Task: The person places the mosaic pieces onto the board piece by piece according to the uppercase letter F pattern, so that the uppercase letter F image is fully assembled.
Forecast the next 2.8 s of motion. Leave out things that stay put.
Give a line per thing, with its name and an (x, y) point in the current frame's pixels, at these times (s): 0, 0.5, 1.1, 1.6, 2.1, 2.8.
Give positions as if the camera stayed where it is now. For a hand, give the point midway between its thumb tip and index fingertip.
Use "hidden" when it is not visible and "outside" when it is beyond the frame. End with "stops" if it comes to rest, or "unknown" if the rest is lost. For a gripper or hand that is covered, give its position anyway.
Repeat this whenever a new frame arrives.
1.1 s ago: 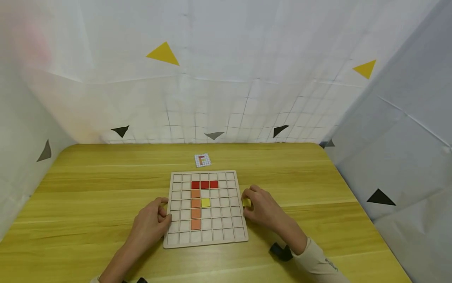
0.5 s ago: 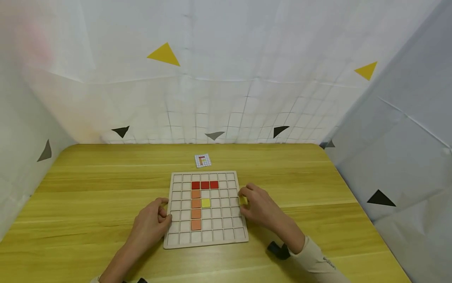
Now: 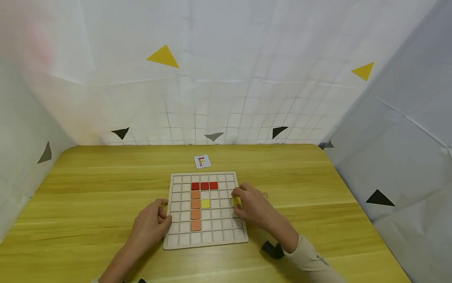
yellow square mosaic tile: (237, 200) (231, 201) (224, 200) (221, 201) (218, 202) (215, 203)
right hand: (238, 203) (233, 202) (226, 202) (223, 203) (221, 203) (218, 205)

